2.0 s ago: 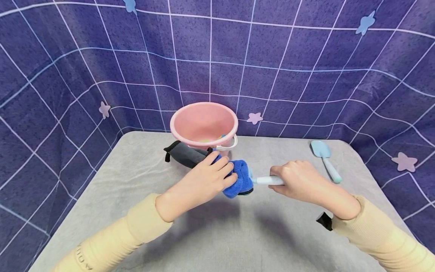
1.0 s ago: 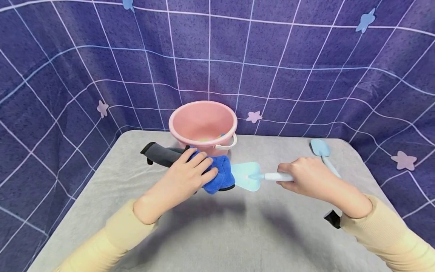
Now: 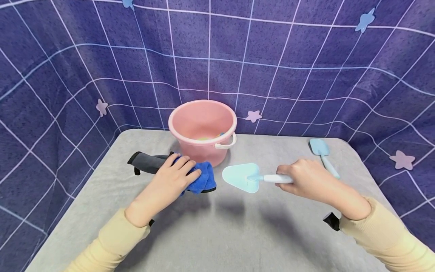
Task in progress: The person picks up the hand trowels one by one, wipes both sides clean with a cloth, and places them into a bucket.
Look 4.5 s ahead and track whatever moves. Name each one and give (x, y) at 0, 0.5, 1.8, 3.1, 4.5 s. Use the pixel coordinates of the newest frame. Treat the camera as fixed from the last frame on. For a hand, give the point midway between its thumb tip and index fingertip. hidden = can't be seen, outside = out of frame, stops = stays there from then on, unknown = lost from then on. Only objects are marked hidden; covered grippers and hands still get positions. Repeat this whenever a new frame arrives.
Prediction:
blue and gray cleaning cloth: (177, 168) (177, 160) (215, 159) (219, 165) (211, 162)
left hand: (188, 172) (188, 158) (225, 165) (232, 176) (221, 172)
right hand: (276, 183) (274, 183) (267, 186) (266, 186) (269, 184)

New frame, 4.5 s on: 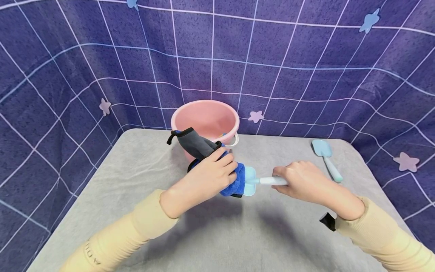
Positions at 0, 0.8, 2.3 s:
blue and gray cleaning cloth: (213, 162) (204, 158) (185, 168)
left hand: (224, 172) (213, 165) (197, 174)

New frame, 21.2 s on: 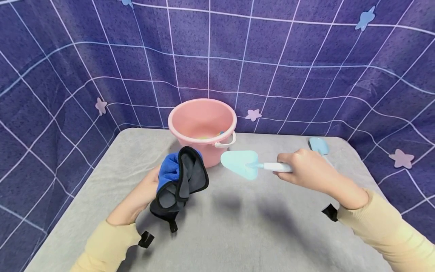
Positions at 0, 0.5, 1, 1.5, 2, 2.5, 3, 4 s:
blue and gray cleaning cloth: (179, 181) (190, 175) (195, 176) (205, 179) (208, 179) stops
light blue pointed hand trowel: (259, 166) (251, 136) (236, 126) (221, 119) (207, 124) (203, 132) (204, 136) (207, 137)
left hand: (175, 172) (182, 168) (192, 167) (205, 169) (208, 170) stops
right hand: (275, 171) (265, 145) (251, 133) (233, 126) (214, 127) (205, 133) (203, 135) (210, 131)

